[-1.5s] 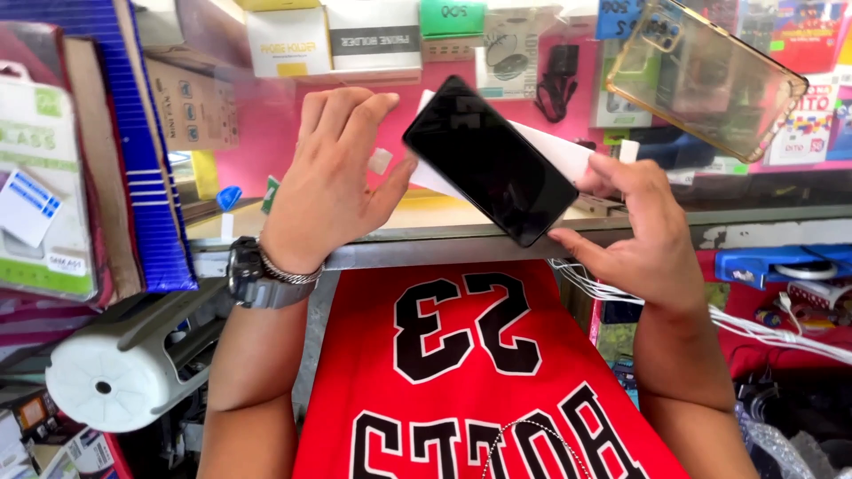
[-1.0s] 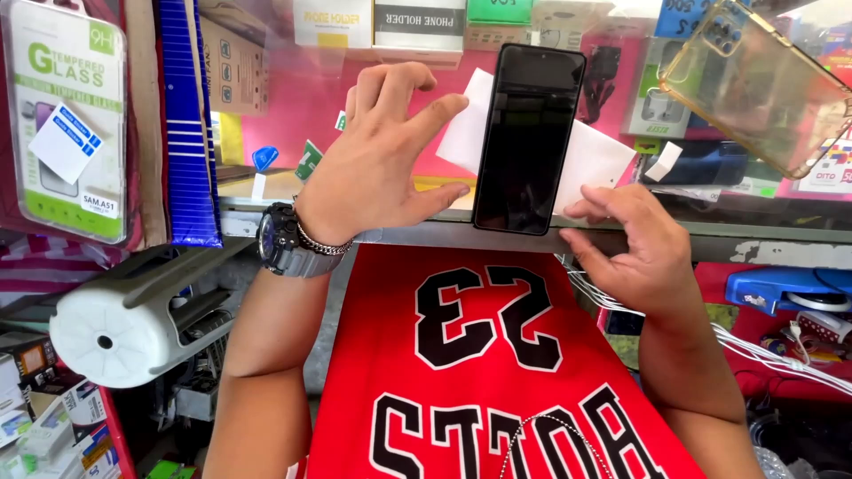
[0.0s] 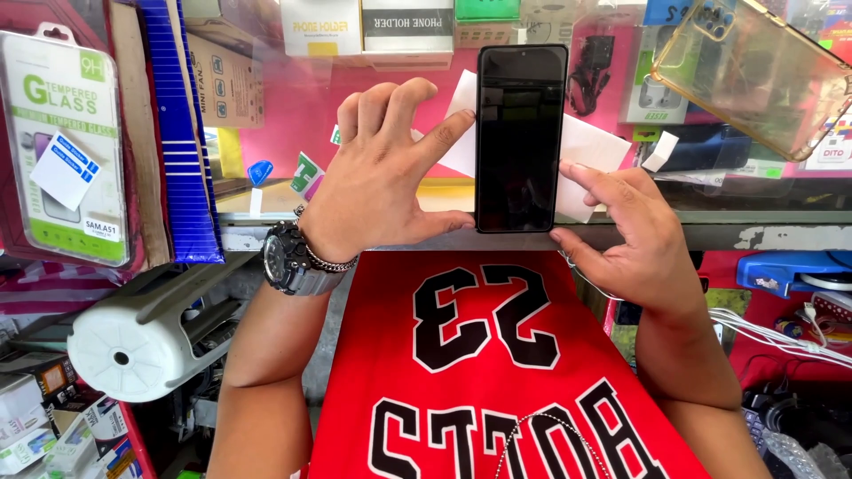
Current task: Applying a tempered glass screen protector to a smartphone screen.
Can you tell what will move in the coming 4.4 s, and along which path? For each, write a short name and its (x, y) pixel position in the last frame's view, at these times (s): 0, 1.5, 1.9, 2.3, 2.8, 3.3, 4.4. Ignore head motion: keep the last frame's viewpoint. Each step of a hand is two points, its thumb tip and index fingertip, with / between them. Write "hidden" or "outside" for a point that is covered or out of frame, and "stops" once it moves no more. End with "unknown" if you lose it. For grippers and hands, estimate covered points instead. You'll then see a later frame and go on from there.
small folded white wipe: (659, 152) (659, 152) (659, 152) (670, 162) (565, 225) (552, 222) (541, 221)
left hand: (483, 224)/(465, 118) (489, 244)/(496, 164) (466, 228)/(486, 161) (471, 228)/(484, 165) (485, 230)/(487, 162) (482, 228)/(487, 166) (479, 223)/(483, 171)
right hand: (555, 226)/(568, 170) (551, 207)/(579, 167) (644, 184)/(654, 162) (664, 154)/(661, 147) (571, 223)/(569, 212) (557, 221)/(557, 222) (546, 218)/(553, 221)

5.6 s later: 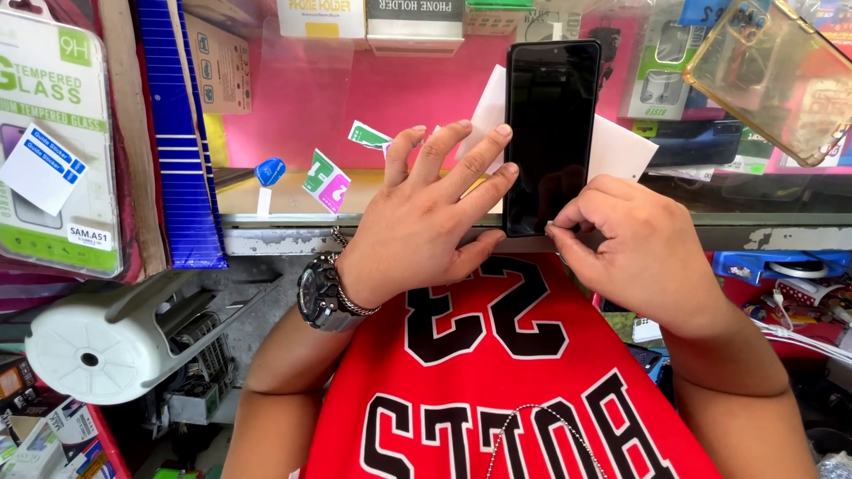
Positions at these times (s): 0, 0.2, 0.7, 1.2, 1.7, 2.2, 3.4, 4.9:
white paper sheet: (558, 142) (558, 142) (558, 142) (558, 142) (558, 142) (558, 142) (558, 142) (571, 120)
small folded white wipe: (550, 228) (544, 228) (534, 227) (522, 230) (511, 230) (553, 222) (535, 226) (652, 164)
left hand: (501, 229)/(508, 173) (500, 229)/(507, 173) (498, 230)/(505, 173) (497, 228)/(506, 173) (497, 229)/(505, 171) (498, 226)/(503, 171) (497, 224)/(506, 169) (526, 199)/(495, 156)
right hand: (560, 224)/(563, 238) (555, 224)/(558, 236) (544, 225)/(547, 239) (531, 225)/(537, 238) (523, 226)/(527, 237) (559, 220)/(567, 230) (548, 225)/(550, 233) (660, 163)/(657, 155)

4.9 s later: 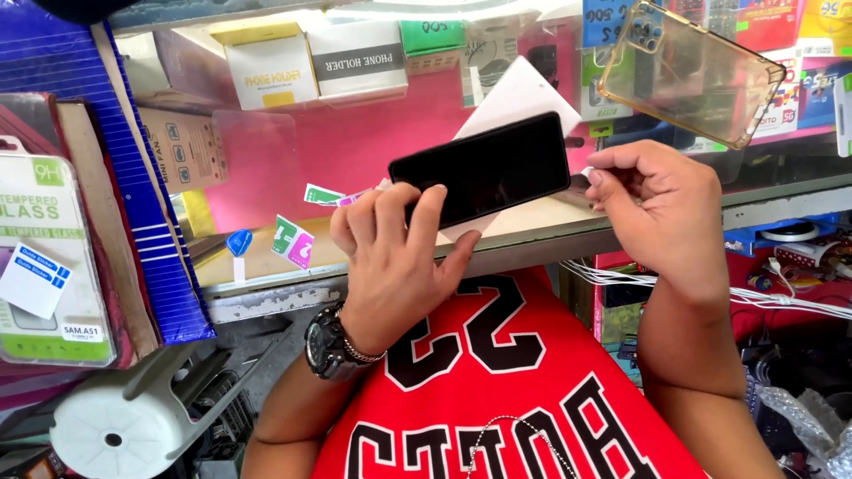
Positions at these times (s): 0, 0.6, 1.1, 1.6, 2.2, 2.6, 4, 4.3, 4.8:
small folded white wipe: (587, 173) (561, 162) (565, 140) (563, 118) (568, 151) (558, 111) (465, 137) (440, 148) (413, 160)
left hand: (474, 226)/(437, 193) (446, 230)/(407, 176) (449, 227)/(412, 177) (451, 227)/(413, 179) (450, 230)/(412, 181) (451, 231)/(413, 181) (445, 231)/(412, 178) (446, 232)/(401, 180) (444, 232)/(401, 178)
right hand: (595, 170)/(590, 163) (564, 156)/(569, 165) (576, 134)/(576, 148) (570, 116)/(584, 132) (578, 146)/(587, 163) (571, 108)/(578, 122) (481, 128)/(491, 142) (454, 140)/(467, 149) (434, 149)/(445, 158)

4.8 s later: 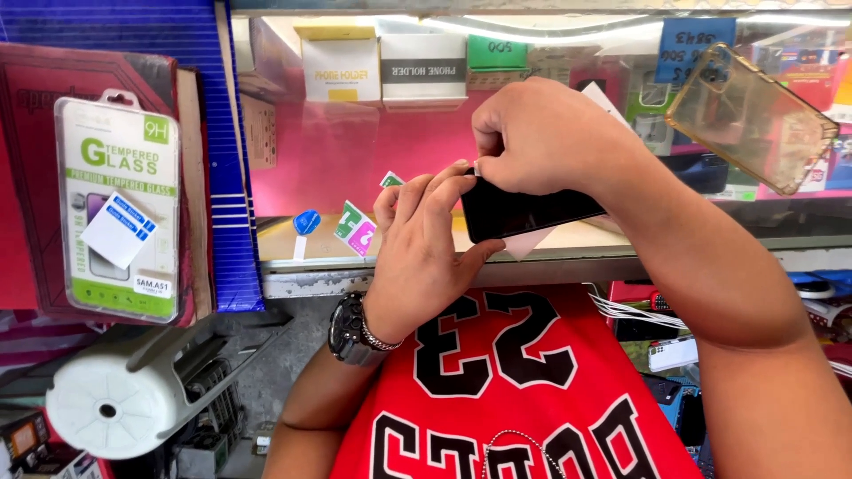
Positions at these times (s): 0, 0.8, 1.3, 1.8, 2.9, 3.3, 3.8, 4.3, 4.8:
small folded white wipe: (478, 168) (599, 144) (520, 157) (468, 161) (465, 164) (468, 164) (467, 168) (465, 172) (464, 176)
left hand: (498, 240)/(470, 182) (496, 242)/(463, 175) (492, 244)/(463, 177) (487, 241)/(459, 172) (493, 240)/(460, 175) (490, 242)/(460, 175) (491, 243)/(455, 165) (491, 239)/(452, 185) (487, 246)/(451, 201)
right hand: (500, 160)/(510, 170) (614, 142)/(625, 154) (530, 153)/(539, 162) (483, 157)/(499, 165) (485, 165)/(502, 175) (485, 166)/(501, 172) (482, 167)/(503, 174) (473, 181)/(490, 198) (485, 171)/(510, 184)

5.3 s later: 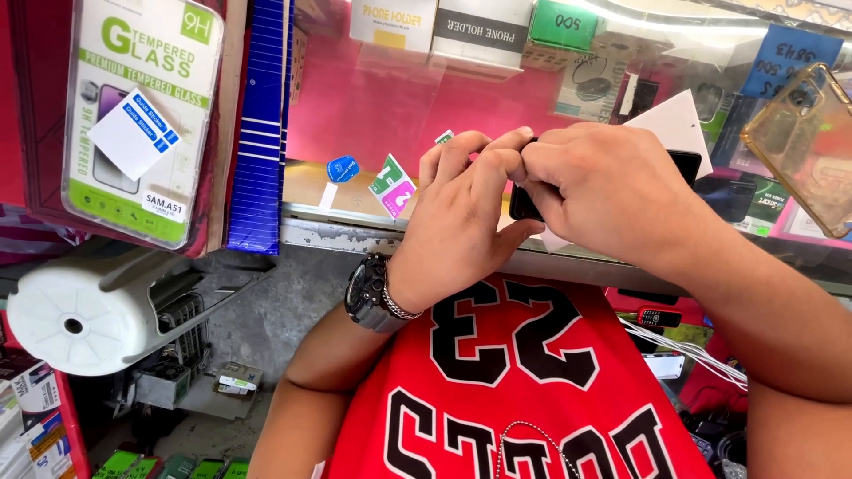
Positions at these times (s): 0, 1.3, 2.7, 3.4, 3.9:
small folded white wipe: hidden (514, 198) hidden (531, 145) (515, 210)
left hand: (531, 231)/(519, 172) (524, 217)/(505, 194) (534, 226)/(527, 140) (536, 225)/(527, 143) (525, 217)/(528, 149)
right hand: (537, 166)/(551, 187) (537, 200)/(552, 218) (542, 155)/(568, 173) (543, 154)/(565, 174) (535, 208)/(550, 228)

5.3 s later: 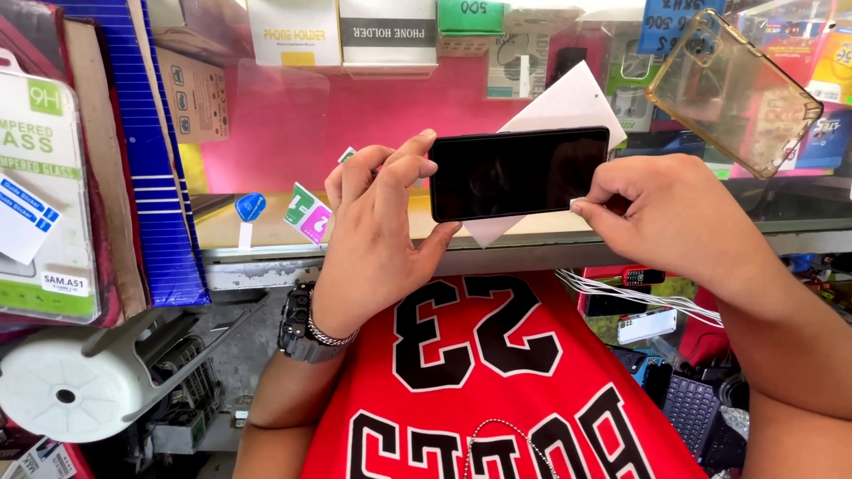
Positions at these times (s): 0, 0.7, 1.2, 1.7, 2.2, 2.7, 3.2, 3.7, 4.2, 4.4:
small folded white wipe: (576, 205) (493, 211) (454, 216) (448, 218) (590, 198) (581, 202) (535, 209) (473, 220) (502, 215) (573, 202)
left hand: (451, 225)/(429, 172) (420, 235)/(428, 175) (414, 237)/(425, 178) (423, 238)/(435, 174) (445, 229)/(435, 168) stops
right hand: (582, 206)/(609, 221) (500, 213)/(531, 225) (465, 216)/(488, 226) (460, 217)/(479, 225) (601, 199)/(597, 198) (589, 204)/(598, 210) (545, 211)/(549, 217) (482, 220)/(496, 225) (509, 214)/(519, 222) (583, 204)/(589, 215)

